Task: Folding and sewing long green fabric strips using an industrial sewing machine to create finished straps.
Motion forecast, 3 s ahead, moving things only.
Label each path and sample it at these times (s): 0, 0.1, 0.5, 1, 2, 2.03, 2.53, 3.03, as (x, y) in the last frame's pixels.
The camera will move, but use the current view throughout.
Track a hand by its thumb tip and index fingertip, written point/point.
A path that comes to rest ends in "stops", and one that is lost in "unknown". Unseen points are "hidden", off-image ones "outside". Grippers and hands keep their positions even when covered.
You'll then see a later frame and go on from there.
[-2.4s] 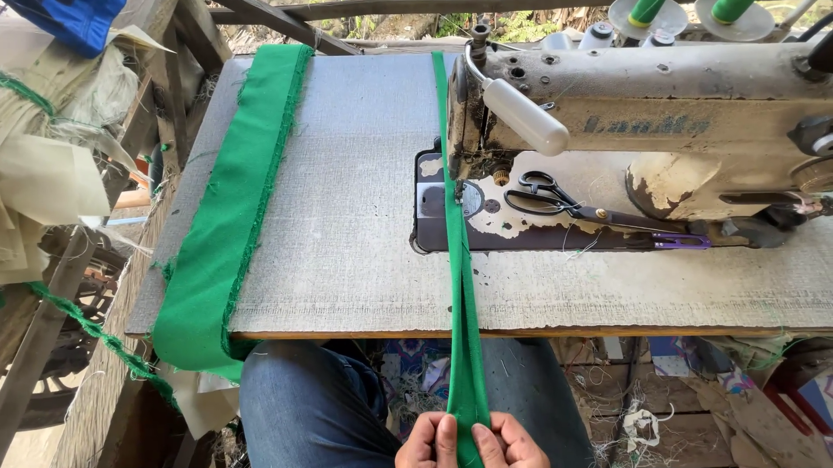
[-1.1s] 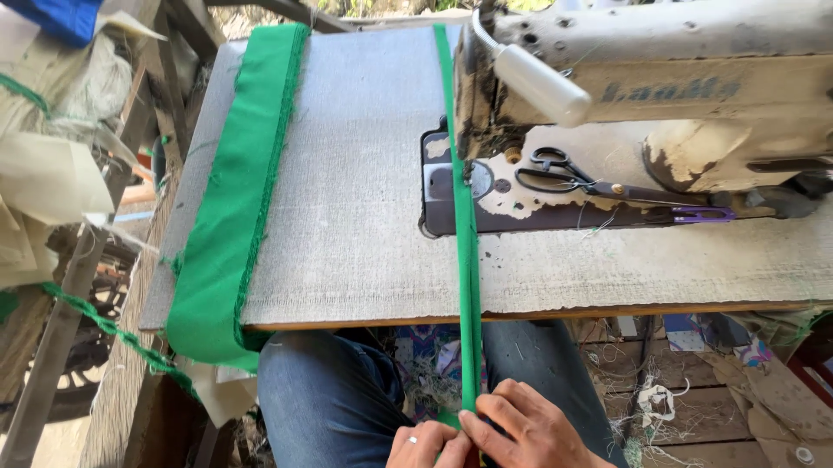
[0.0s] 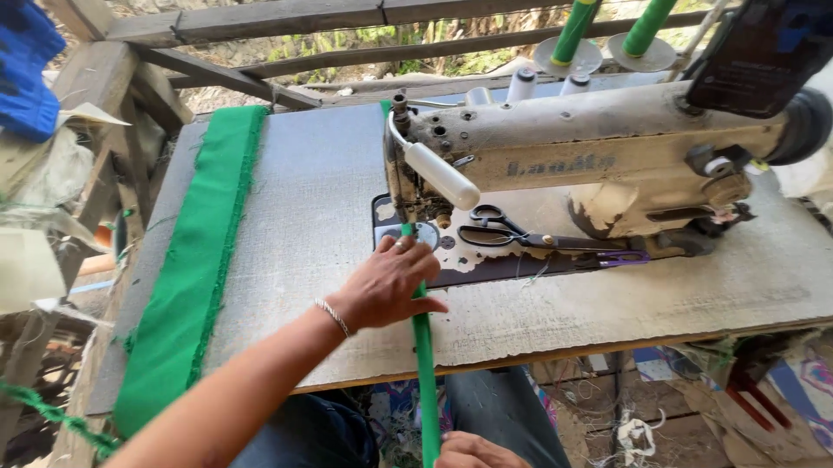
narrow folded green fabric strip: (420, 306) (420, 297) (415, 292) stops
left hand: (443, 313)/(426, 287) (434, 308)/(418, 291) (423, 411)/(433, 383) (399, 326)/(422, 321) (442, 398)/(440, 359) (443, 406)/(440, 366) (433, 415)/(438, 422) (436, 416)/(444, 417)

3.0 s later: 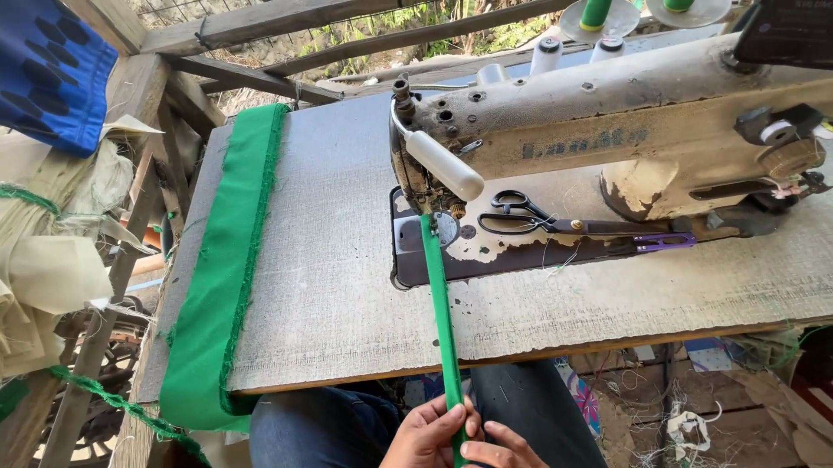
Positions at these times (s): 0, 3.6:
narrow folded green fabric strip: (436, 276) (432, 240)
left hand: (462, 405)/(469, 407) (414, 143)/(417, 143)
right hand: outside/(455, 461) (449, 379)/(444, 364)

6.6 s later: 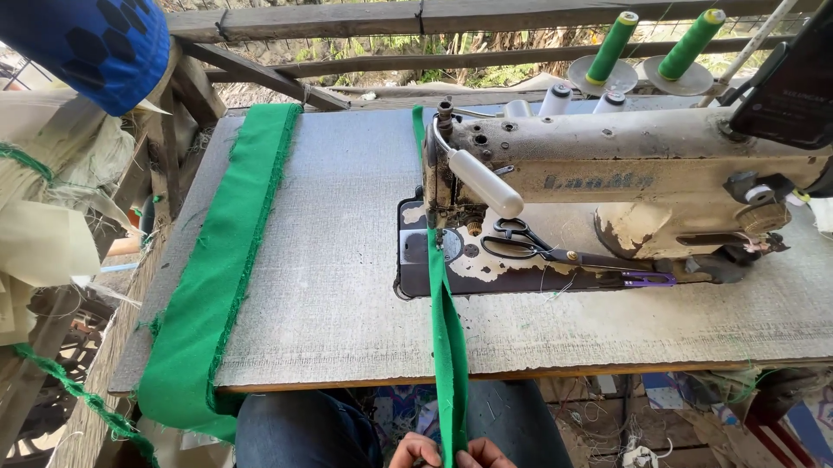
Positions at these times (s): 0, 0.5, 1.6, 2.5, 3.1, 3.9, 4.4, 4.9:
narrow folded green fabric strip: (439, 283) (438, 284) (442, 286) (441, 285) (442, 285) (440, 294) (451, 280) (455, 312)
left hand: (418, 441)/(434, 452) (439, 442)/(453, 441) (457, 461)/(457, 463) outside/(460, 463) outside outside (453, 363)/(465, 361) (465, 309)/(453, 302)

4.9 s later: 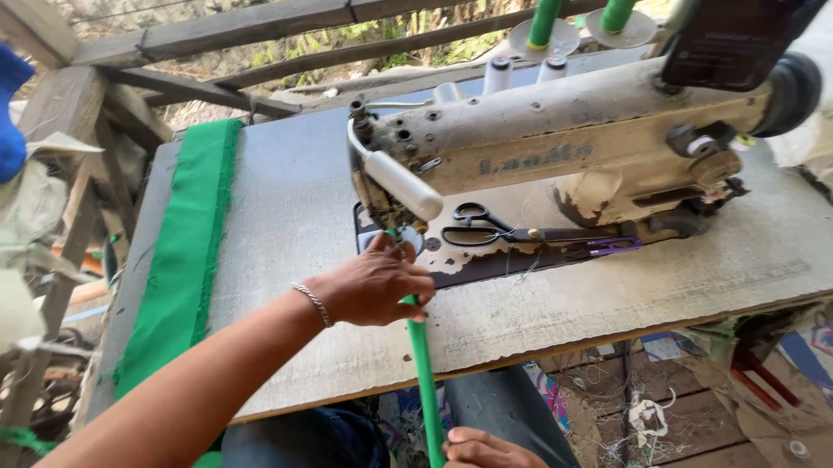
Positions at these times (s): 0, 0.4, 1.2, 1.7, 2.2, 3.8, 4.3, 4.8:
narrow folded green fabric strip: (416, 325) (406, 295) (404, 294) (407, 310) (406, 309) (411, 279) (407, 271) (393, 235)
left hand: (426, 319)/(414, 315) (422, 415)/(429, 370) (438, 401)/(432, 342) (420, 318)/(411, 274) (415, 453)/(419, 437) (375, 219)/(387, 216) (372, 201)/(396, 159) (385, 150)/(380, 138)
right hand: outside (444, 465)/outside outside outside outside (464, 465)/outside unknown

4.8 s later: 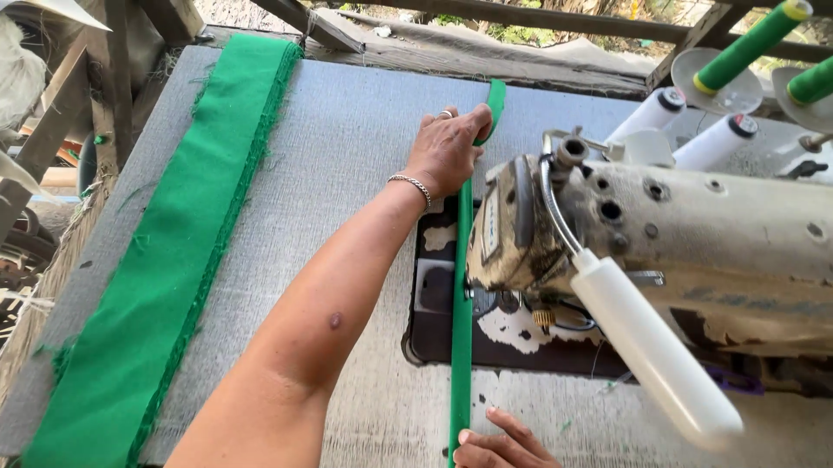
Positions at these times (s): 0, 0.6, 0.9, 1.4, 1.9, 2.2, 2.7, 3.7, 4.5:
narrow folded green fabric strip: (462, 266) (468, 197) (469, 202) (467, 202) (464, 198) (459, 188) (457, 185) (492, 210) (494, 200)
left hand: (475, 149)/(479, 136) (463, 78)/(481, 65) (479, 217)/(466, 192) (476, 226)/(472, 217) (469, 181)/(473, 150) (462, 168)/(451, 123) (456, 161)/(455, 153) (425, 222)/(424, 216) (199, 277)/(167, 284)
right hand: outside/(451, 447) (466, 338)/(461, 338) (463, 344)/(466, 341) (455, 379)/(469, 336) (452, 349)/(467, 306) (452, 350)/(464, 313) (454, 338)/(468, 311) (481, 342)/(493, 334) (491, 339)/(502, 341)

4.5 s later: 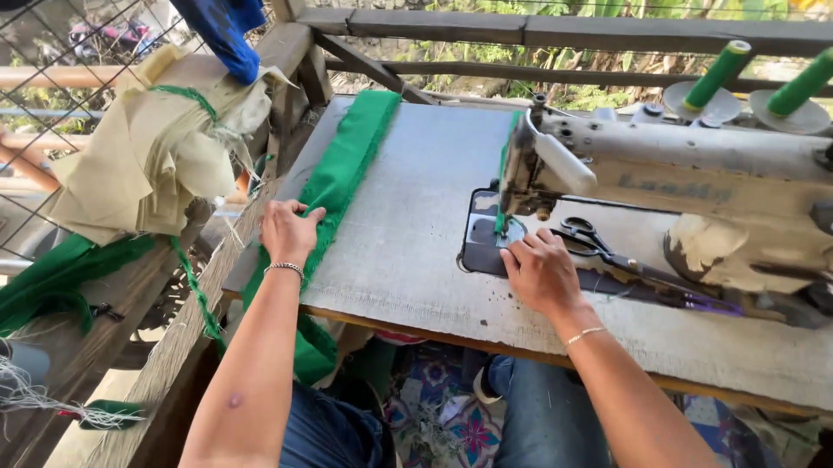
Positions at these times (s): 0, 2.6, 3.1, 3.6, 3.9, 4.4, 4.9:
wide green fabric strip: (319, 214) hidden (483, 408) (485, 402) (489, 395) (471, 404) (483, 389)

